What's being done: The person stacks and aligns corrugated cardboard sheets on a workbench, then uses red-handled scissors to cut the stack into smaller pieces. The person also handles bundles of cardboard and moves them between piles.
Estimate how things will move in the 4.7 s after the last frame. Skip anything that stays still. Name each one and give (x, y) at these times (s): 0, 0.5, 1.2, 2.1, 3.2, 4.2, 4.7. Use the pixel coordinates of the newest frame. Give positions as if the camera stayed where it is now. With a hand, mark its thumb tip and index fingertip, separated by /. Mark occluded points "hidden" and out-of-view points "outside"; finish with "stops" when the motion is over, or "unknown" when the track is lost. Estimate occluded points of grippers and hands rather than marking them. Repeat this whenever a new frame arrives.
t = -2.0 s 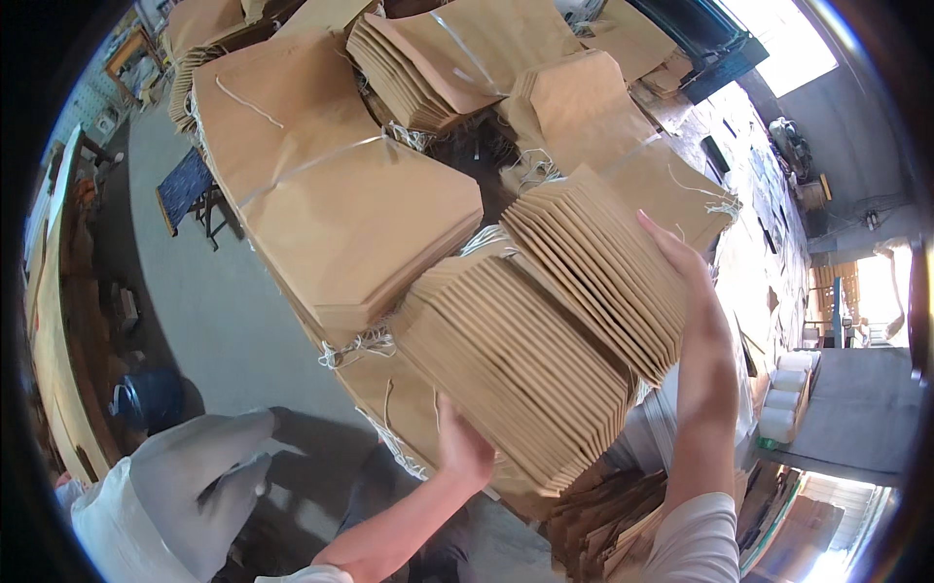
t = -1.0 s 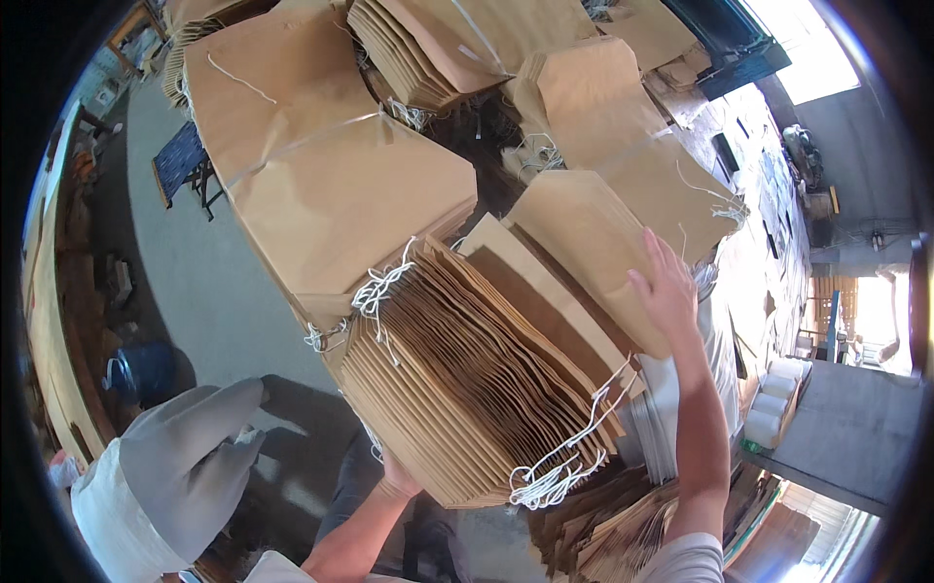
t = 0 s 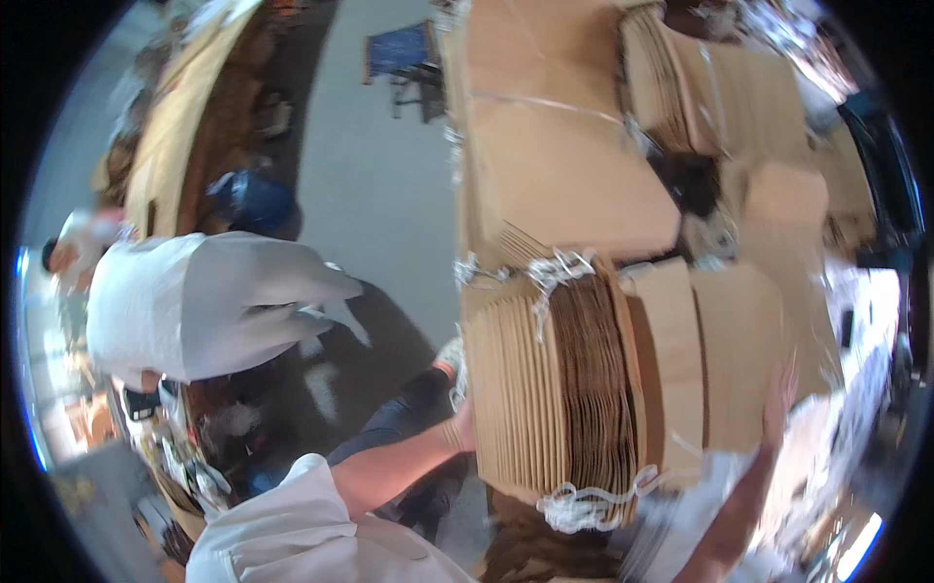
tied bundle of brown paper bags with white strings: (620, 376) (623, 376) (601, 381) (616, 379) (657, 403) (658, 373) (645, 387)
left hand: (483, 379)/(521, 391) (474, 375)/(515, 386) (489, 370)/(530, 382) (482, 355)/(519, 367) (570, 354)/(568, 338) (527, 381)/(538, 369) (573, 368)/(579, 347)
right hand: (777, 367)/(795, 354) (684, 362)/(690, 369) (586, 379)/(614, 338) (530, 388)/(579, 343) (743, 342)/(770, 330) (729, 332)/(745, 320) (689, 412)/(707, 388)

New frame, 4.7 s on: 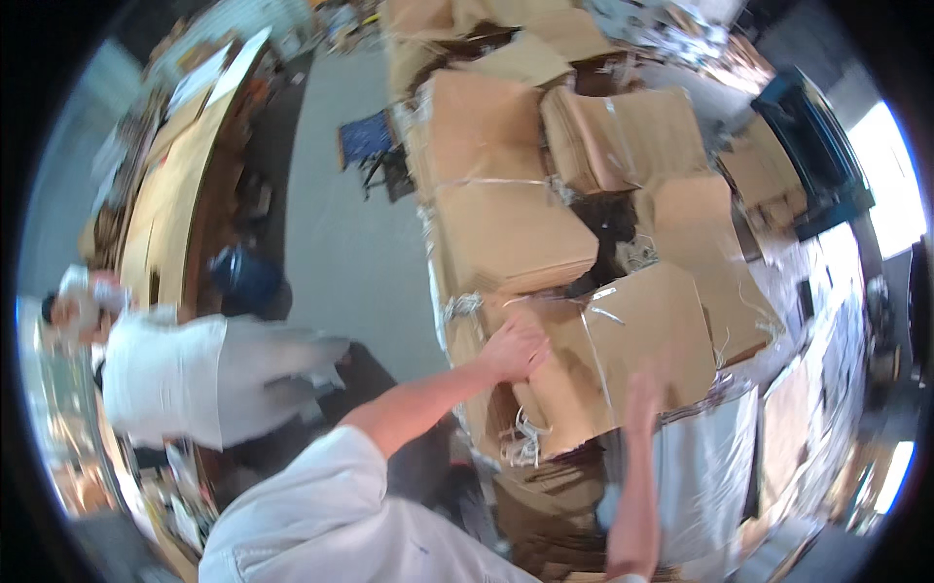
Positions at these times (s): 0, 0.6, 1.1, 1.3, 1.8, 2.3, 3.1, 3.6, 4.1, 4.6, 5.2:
tied bundle of brown paper bags with white strings: (595, 357) (516, 340) (516, 340) (516, 340) hidden hidden hidden hidden hidden hidden hidden
left hand: (542, 357)/(545, 344) (392, 383)/(390, 381) (328, 262)/(333, 267) (309, 249)/(313, 256) (262, 210)/(264, 219) (250, 185)/(252, 192) (258, 116)/(260, 118) (275, 75)/(275, 78) (277, 35)/(277, 38) (266, 23)/(269, 24) (271, 5)/(274, 10)
right hand: (639, 378)/(650, 360) (514, 330)/(524, 312) (410, 215)/(417, 215) (390, 194)/(394, 196) (292, 45)/(291, 48) outside outside outside outside/(305, 0) outside outside

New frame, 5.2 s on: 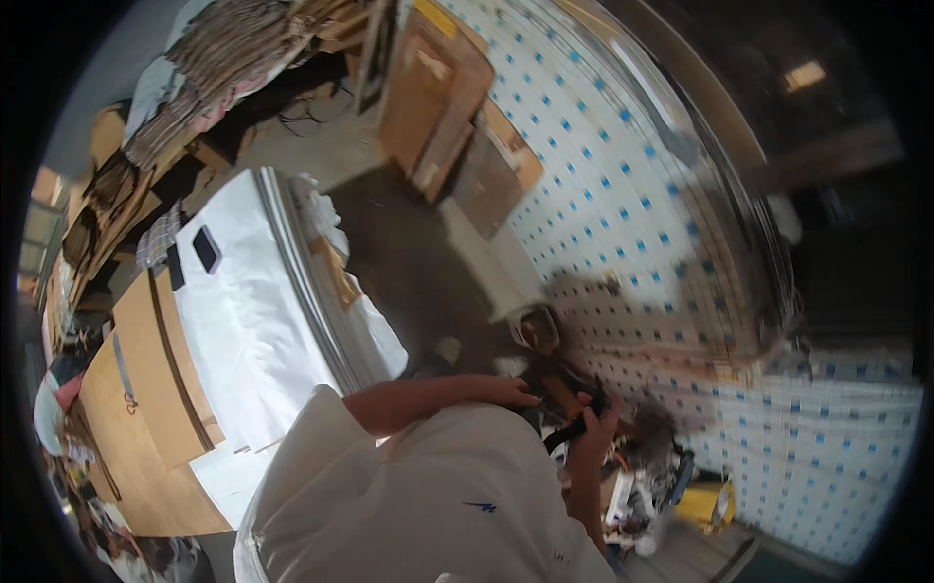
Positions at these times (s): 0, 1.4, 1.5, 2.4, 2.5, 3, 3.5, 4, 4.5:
left hand: (533, 403)/(526, 391) (300, 86)/(296, 95) (286, 98)/(281, 102) (181, 113)/(187, 99) (177, 117)/(186, 102) (151, 186)/(160, 186) (152, 227)/(160, 228) (144, 268)/(147, 267) (158, 308)/(164, 322)
right hand: (591, 408)/(615, 390) (349, 38)/(353, 35) (339, 42)/(341, 43) (186, 98)/(177, 110) (184, 109)/(177, 121) (195, 131)/(202, 132) (154, 208)/(158, 204) (126, 268)/(130, 268) (120, 383)/(121, 391)

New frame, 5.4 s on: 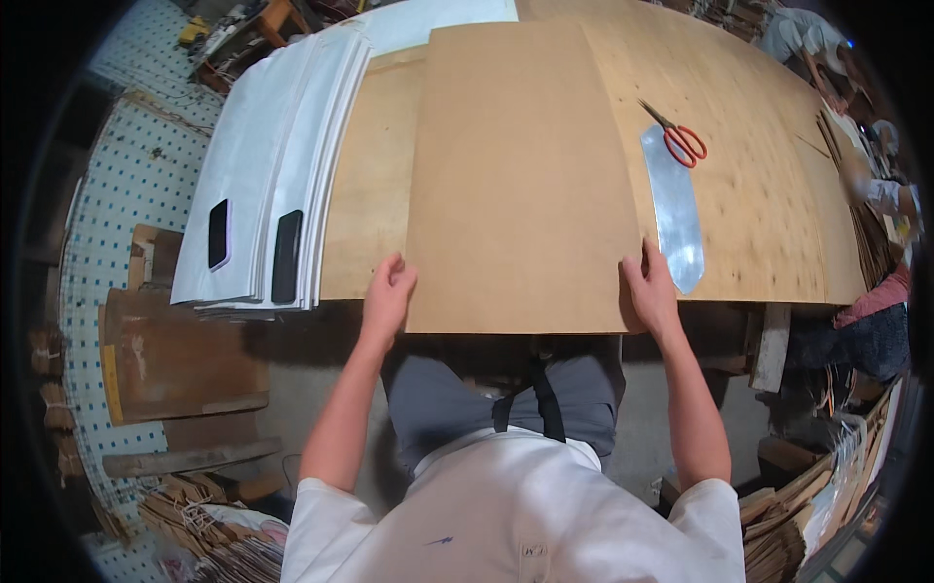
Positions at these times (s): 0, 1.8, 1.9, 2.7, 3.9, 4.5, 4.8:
stack of flat brown paper sheets: (521, 182) (529, 171) (530, 171) (513, 65) (525, 176) (566, 174) (567, 164)
left hand: (413, 265)/(400, 254) (443, 50)/(447, 57) (443, 50)/(447, 56) outside (415, 182)/(422, 188) (435, 110)/(434, 125) (449, 206)/(447, 189)
right hand: (627, 255)/(639, 239) (579, 41)/(588, 55) (579, 40)/(587, 54) outside (637, 191)/(635, 190) (669, 117)/(645, 125) (671, 196)/(662, 197)

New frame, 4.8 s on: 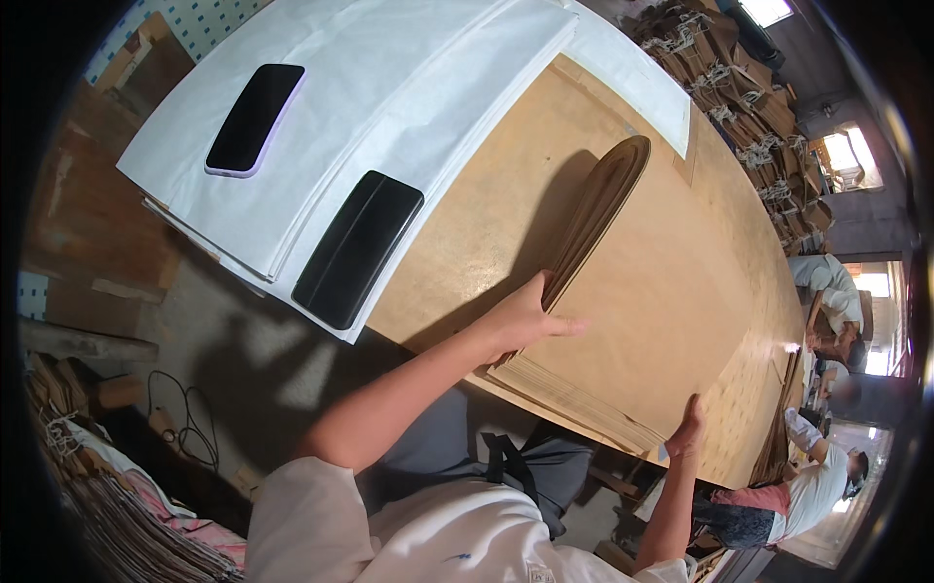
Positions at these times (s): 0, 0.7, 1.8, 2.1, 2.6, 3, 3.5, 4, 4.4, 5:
stack of flat brown paper sheets: (635, 299) (645, 282) (660, 270) (655, 266) (650, 268) (645, 274) (640, 277) (616, 335) (634, 343) (637, 345)
left hand: (581, 321)/(568, 280) (602, 260)/(592, 245) (609, 215)/(598, 212) (573, 219)/(568, 225) (598, 155)/(605, 187) (612, 204)/(573, 189) (615, 224)/(558, 206) (564, 289)/(511, 251) (605, 321)/(633, 276) (621, 321)/(650, 284)
right hand: (700, 395)/(685, 380) (708, 351)/(699, 334) (727, 353)/(715, 329) (719, 353)/(707, 328) (703, 349)/(694, 332) (701, 336)/(695, 324) (693, 335)/(684, 324) (672, 392)/(671, 371) (655, 352)/(687, 324) (722, 354)/(727, 347)

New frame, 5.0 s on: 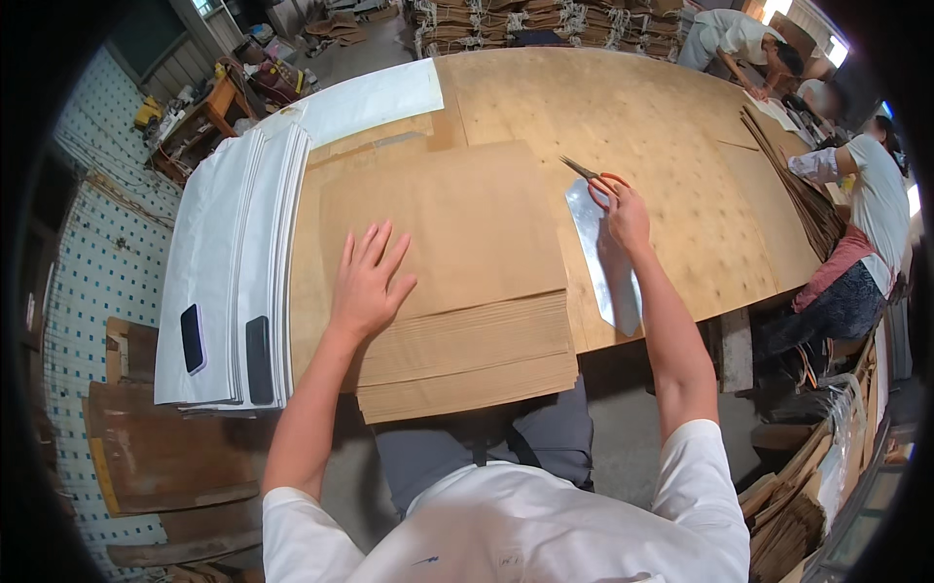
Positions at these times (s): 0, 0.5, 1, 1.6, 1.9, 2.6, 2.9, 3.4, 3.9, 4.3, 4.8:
stack of flat brown paper sheets: (450, 277) (450, 275) (441, 290) (441, 289) (440, 291) (441, 288) (444, 286) (447, 284) (441, 294) stops
red-handled scissors: (598, 182) (598, 181) (593, 318) (474, 352) (472, 350) (547, 348) (548, 335) (545, 336) (419, 390) (382, 371) (381, 367)
left hand: (411, 276)/(405, 236) (409, 283)/(403, 246) (419, 279)/(419, 251) (431, 300)/(429, 265) (430, 303)/(427, 260) (423, 292)/(432, 261) (423, 300)/(431, 271) (425, 302)/(432, 275) (430, 289)/(435, 263) (432, 295)/(438, 267) (432, 299)/(435, 274)
right hand: (612, 192)/(613, 182) (611, 191)/(610, 180) (574, 330)/(570, 295) (481, 327)/(455, 350) (479, 327)/(452, 347) (542, 340)/(529, 350) (535, 326)/(534, 346) (530, 325)/(532, 343) (397, 396)/(410, 393) (356, 361)/(379, 375) (357, 356)/(381, 367)

